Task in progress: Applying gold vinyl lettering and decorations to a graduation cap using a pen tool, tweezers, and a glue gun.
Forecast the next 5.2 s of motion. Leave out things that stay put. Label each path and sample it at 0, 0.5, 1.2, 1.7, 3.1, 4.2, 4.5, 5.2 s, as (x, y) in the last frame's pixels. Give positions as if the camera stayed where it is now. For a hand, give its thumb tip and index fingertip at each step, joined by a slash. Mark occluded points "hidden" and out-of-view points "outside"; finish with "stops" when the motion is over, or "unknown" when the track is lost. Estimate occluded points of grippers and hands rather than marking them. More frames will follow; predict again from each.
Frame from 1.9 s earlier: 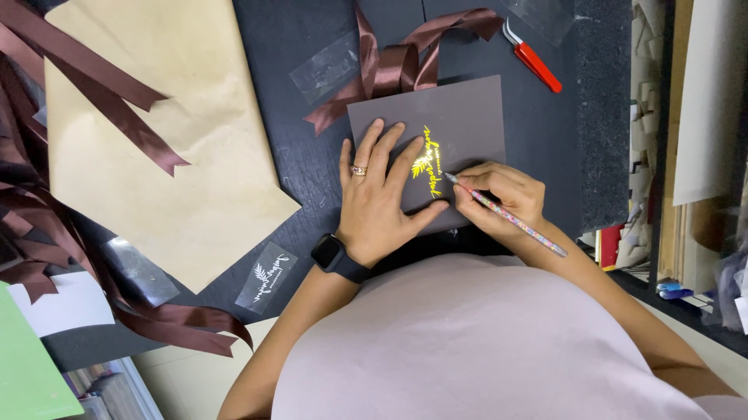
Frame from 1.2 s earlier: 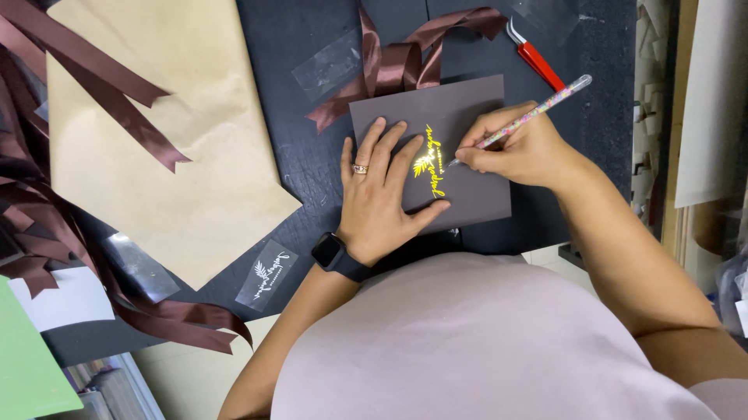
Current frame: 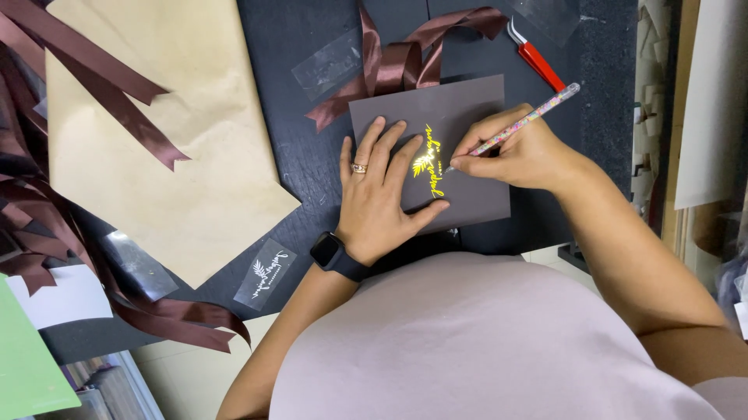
colorful patterned pen tool: (513, 127) (529, 165) (519, 196) stops
left hand: (449, 203)/(422, 140) (449, 204)/(424, 152) (450, 205)/(423, 158) stops
right hand: (453, 162)/(457, 162) (457, 168)/(463, 168) (453, 175)/(463, 185) stops

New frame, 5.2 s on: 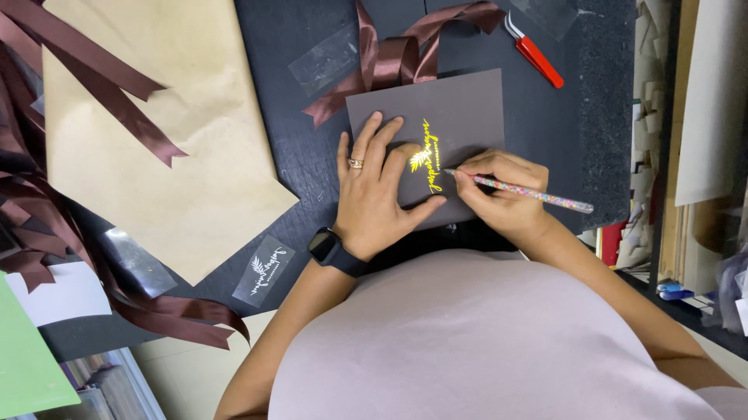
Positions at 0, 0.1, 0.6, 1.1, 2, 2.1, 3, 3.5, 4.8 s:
dark brown square box with gold lettering: (428, 149) (428, 149) (428, 149) (428, 149) (429, 150) (429, 154) (430, 147) (428, 167) (427, 169)
colorful patterned pen tool: (519, 190) (519, 190) (517, 190) (518, 189) (549, 119) (551, 107) (522, 56) (448, 85) (414, 104)
left hand: (445, 199)/(418, 153) (446, 200)/(419, 153) (445, 200)/(418, 155) (445, 200)/(418, 155) (449, 229)/(406, 154) (430, 241)/(409, 164) (505, 220)/(505, 180) (415, 264)/(443, 238) (453, 226)/(417, 189)
right hand: (454, 167)/(464, 179) (453, 167)/(462, 179) (452, 168)/(462, 179) (449, 168)/(460, 179) (476, 137)/(484, 138) (479, 130)/(488, 131) (476, 87)/(494, 88) (430, 129)/(427, 122) (399, 148)/(406, 114)

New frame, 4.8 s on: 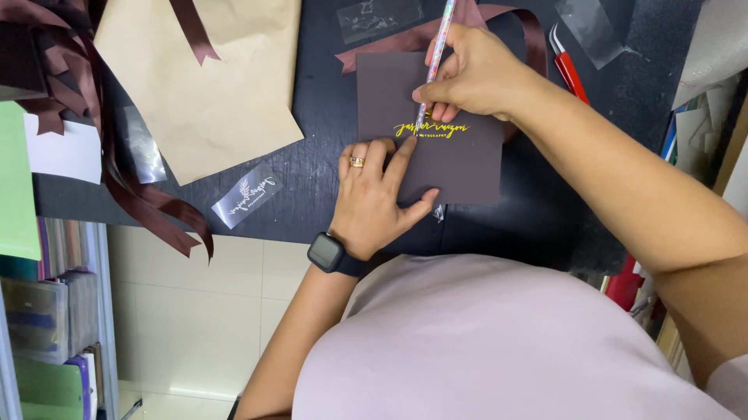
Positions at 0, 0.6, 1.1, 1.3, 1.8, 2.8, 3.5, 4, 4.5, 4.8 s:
colorful patterned pen tool: (436, 61) (450, 58) (459, 62) stops
left hand: (436, 189)/(412, 139) (432, 188)/(408, 144) (434, 184)/(412, 136) (435, 183)/(411, 136) (435, 184)/(412, 135) (435, 184)/(412, 133) (421, 184)/(417, 142) stops
right hand: (410, 99)/(427, 70) (421, 94)/(437, 69) (424, 95)/(444, 74) (425, 96)/(445, 76) (422, 97)/(443, 79) (422, 99)/(443, 80) (418, 98)/(442, 86) (423, 95)/(446, 79) stops

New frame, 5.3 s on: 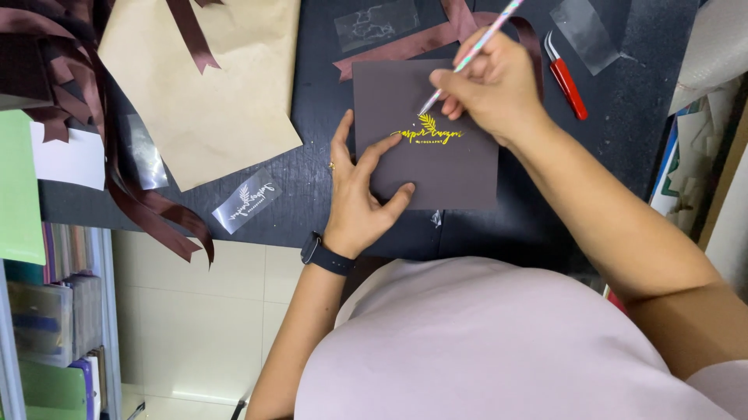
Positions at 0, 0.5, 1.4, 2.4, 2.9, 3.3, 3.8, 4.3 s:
dark brown square box with gold lettering: (425, 134) (425, 134) (428, 124) (448, 115) stops
colorful patterned pen tool: (473, 52) (588, 55) (631, 91) (517, 155) (512, 151) stops
left hand: (410, 185)/(400, 139) (412, 185)/(390, 131) (416, 176)/(401, 117) (440, 188)/(400, 141) stops
right hand: (432, 74)/(457, 62) (564, 95)/(567, 112) (621, 94)/(589, 119) (460, 128)/(466, 131) (458, 125)/(464, 133) stops

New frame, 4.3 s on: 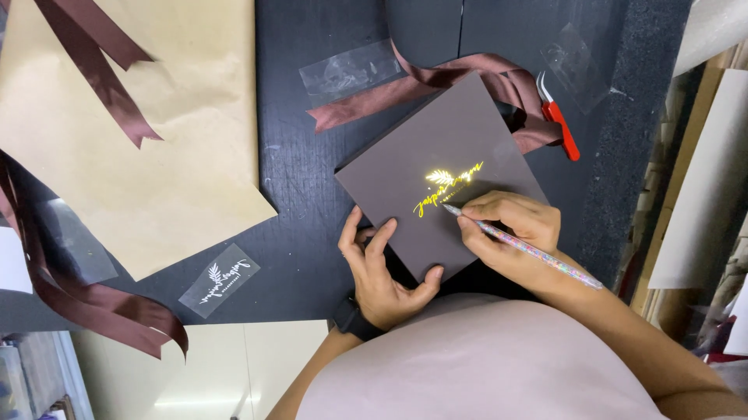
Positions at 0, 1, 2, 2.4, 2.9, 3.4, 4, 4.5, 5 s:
colorful patterned pen tool: (522, 245) (534, 247) (732, 230) (715, 248) (701, 218) (581, 217) (546, 256) stops
red curved tweezers: (559, 121) (559, 121) (559, 121) (559, 121) (559, 121) (559, 121) (604, 117) (490, 210) (484, 209)
left hand: (439, 265)/(393, 223) (439, 264)/(392, 222) (461, 270)/(456, 213) (451, 268)/(424, 208) (460, 269)/(450, 217) (454, 238)/(417, 183) (448, 236)/(411, 183) (444, 237)/(405, 185) (443, 237)/(404, 183)
right hand: (459, 210)/(465, 219) (464, 208)/(472, 218) (639, 159)/(638, 165) (628, 180)/(631, 190) (614, 161)/(612, 166) (541, 216)/(570, 241) (623, 136)/(602, 93) (476, 209)/(473, 192) (472, 209)/(467, 192)

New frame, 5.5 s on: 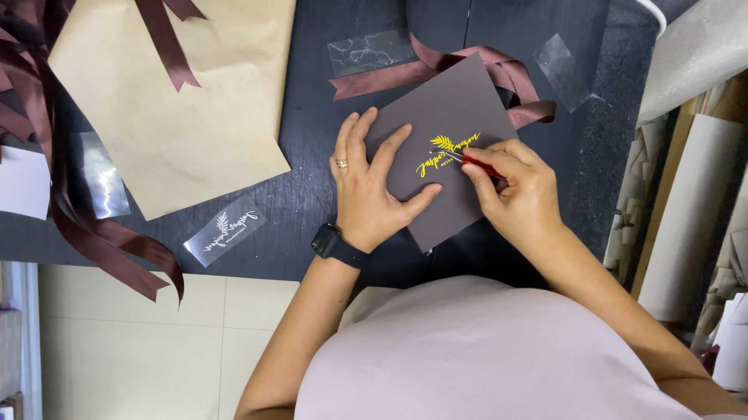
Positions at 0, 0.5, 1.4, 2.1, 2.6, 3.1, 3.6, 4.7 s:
red curved tweezers: (479, 165) (477, 164) (477, 171) (475, 182) (467, 167) (464, 162) (462, 162) (466, 167)
left hand: (439, 185)/(410, 130) (439, 185)/(409, 131) (440, 187)/(410, 131) (422, 210)/(393, 164) stops
right hand: (467, 163)/(465, 150) (465, 165)/(464, 149) (468, 169)/(467, 158) (469, 182)/(468, 173) (461, 165)/(461, 158) (458, 159)/(457, 153) (454, 159)/(453, 154) (460, 167)/(460, 160)

